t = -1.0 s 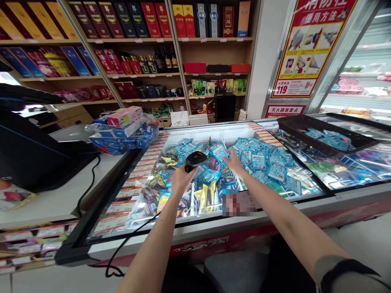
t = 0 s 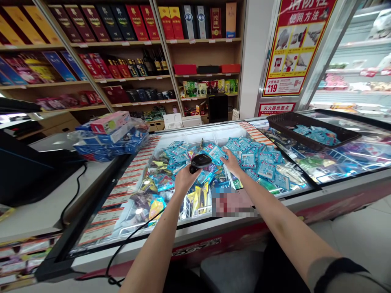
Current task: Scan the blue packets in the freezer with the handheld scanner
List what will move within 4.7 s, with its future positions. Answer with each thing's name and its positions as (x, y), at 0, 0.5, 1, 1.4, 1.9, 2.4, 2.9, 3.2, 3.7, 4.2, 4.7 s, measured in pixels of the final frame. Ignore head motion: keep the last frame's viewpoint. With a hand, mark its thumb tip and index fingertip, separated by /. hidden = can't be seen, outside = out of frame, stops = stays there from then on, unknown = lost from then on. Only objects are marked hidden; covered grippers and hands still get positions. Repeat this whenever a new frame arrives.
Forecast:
black handheld barcode scanner: (199, 162) (199, 162) (190, 162) (180, 164) (168, 166) (170, 167) (190, 164) (200, 161) (209, 158) stops
blue packet: hidden hidden hidden hidden (193, 170) (194, 167) (216, 157) (220, 155) stops
left hand: (202, 169)/(196, 170) (201, 169)/(195, 169) (192, 170)/(188, 171) (183, 171)/(179, 175) (172, 174)/(168, 178) (173, 175)/(169, 178) (192, 171)/(187, 172) (203, 169)/(198, 168) (212, 165)/(206, 166) stops
right hand: (222, 158)/(222, 151) (222, 158)/(223, 151) (222, 160)/(220, 155) (214, 162)/(212, 161) (189, 173)/(195, 169) (197, 170)/(200, 167) (221, 159)/(225, 157) stops

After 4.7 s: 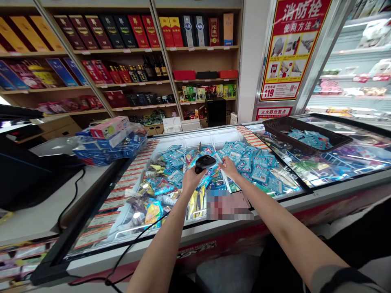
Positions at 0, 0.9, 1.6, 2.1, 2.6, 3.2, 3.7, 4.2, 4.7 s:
black handheld barcode scanner: (204, 163) (188, 163) (168, 164) (149, 159) (145, 161) (157, 166) (166, 170) (177, 173) (197, 172)
bunch of blue packets: (175, 156) (175, 156) (175, 156) (175, 156) (170, 162) (179, 172) (172, 179) stops
blue packet: hidden hidden hidden hidden hidden hidden hidden (201, 174) (213, 165)
left hand: (207, 169)/(202, 170) (191, 171)/(187, 174) (170, 172)/(167, 173) (156, 167)/(152, 165) (152, 169)/(149, 167) unknown
right hand: (219, 164)/(220, 162) (220, 166)/(220, 163) (202, 162)/(204, 156) (174, 160)/(176, 150) (159, 162)/(163, 154) (175, 163)/(179, 162) (185, 178)/(191, 175) (203, 183)/(203, 169) (214, 171)/(216, 162)

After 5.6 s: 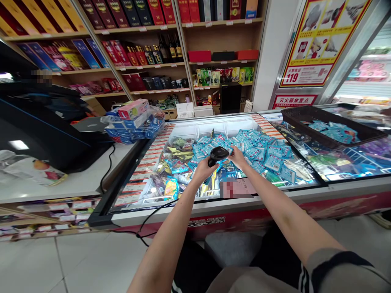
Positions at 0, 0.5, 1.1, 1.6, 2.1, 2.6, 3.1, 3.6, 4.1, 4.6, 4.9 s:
black handheld barcode scanner: (218, 155) (205, 151) (199, 152) (196, 154) (202, 155) (206, 156) (207, 155) (197, 152) (192, 152) stops
blue packet: hidden hidden (208, 164) (209, 166) (223, 153) (224, 152) (224, 152) (234, 148) (231, 145) hidden hidden
left hand: (219, 165)/(216, 162) (208, 162)/(204, 162) (202, 161)/(198, 162) (199, 164)/(196, 165) (205, 165)/(202, 165) (208, 165)/(205, 165) (209, 165)/(205, 165) (201, 161)/(196, 164) (197, 160)/(193, 162) stops
right hand: (227, 156)/(229, 147) (230, 153)/(231, 144) (210, 167)/(214, 165) (210, 172)/(211, 161) (227, 155)/(229, 150) (227, 154)/(230, 149) (228, 154)/(230, 149) (231, 152)/(231, 146) (226, 151)/(228, 151) (209, 152)/(216, 148) (213, 152)/(219, 144)

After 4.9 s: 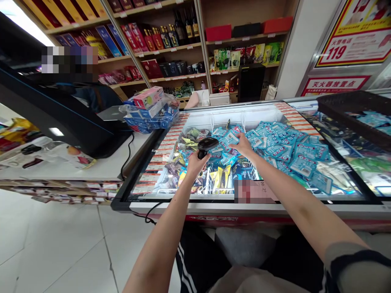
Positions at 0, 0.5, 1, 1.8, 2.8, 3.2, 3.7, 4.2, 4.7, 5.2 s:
black handheld barcode scanner: (206, 145) (219, 144) (223, 143) (225, 143) (214, 142) (205, 144) (203, 144) (204, 145) (217, 147) (222, 146)
blue packet: (231, 140) (238, 139) (240, 139) (240, 138) (254, 137) hidden hidden hidden hidden hidden
blue packet: hidden hidden hidden hidden hidden (217, 148) (218, 149) (226, 143) (234, 143) (234, 143)
left hand: (212, 155)/(207, 157) (223, 155)/(219, 155) (227, 154)/(223, 155) (228, 155)/(223, 155) (217, 152)/(213, 154) (209, 154)/(205, 157) (207, 155)/(203, 157) (208, 155)/(204, 157) (220, 159)/(216, 158) (224, 159)/(220, 157)
right hand: (229, 146)/(236, 137) (239, 144)/(245, 138) (238, 144)/(244, 139) (238, 144)/(245, 140) (248, 142)/(248, 139) (222, 145)/(227, 153) (221, 148)/(226, 148) (231, 141)/(231, 136) (239, 142)/(239, 137) (240, 141)/(239, 137)

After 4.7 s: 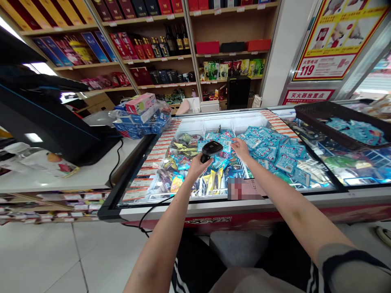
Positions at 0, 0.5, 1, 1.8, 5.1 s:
blue packet: (225, 146) (226, 146) (234, 144) hidden hidden
blue packet: hidden hidden hidden (220, 146) (230, 141)
left hand: (214, 160)/(209, 160) (217, 159)/(214, 159) (215, 156)/(211, 157) (209, 154)/(204, 156) unknown
right hand: (231, 144)/(230, 141) (231, 144)/(230, 140) (242, 142)/(242, 138) (218, 142)/(225, 138) (236, 143)/(235, 136)

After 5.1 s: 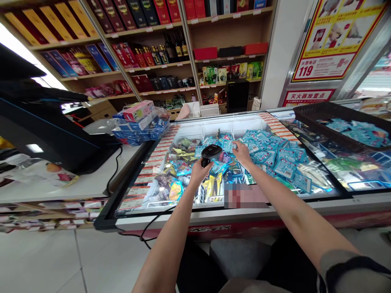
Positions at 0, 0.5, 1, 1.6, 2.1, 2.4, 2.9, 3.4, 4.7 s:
black handheld barcode scanner: hidden (198, 152) (191, 151) (194, 152) (205, 155) (207, 156) (205, 154) stops
blue packet: (228, 146) (243, 140) hidden hidden hidden hidden hidden hidden hidden
blue packet: hidden hidden (211, 147) (216, 144) (222, 146) (225, 147) stops
right hand: (234, 148)/(233, 141) (238, 140)/(237, 141) (213, 148)/(215, 147) (218, 150)/(221, 141) (225, 152)/(227, 142) (228, 152)/(230, 143) (229, 152)/(230, 143) stops

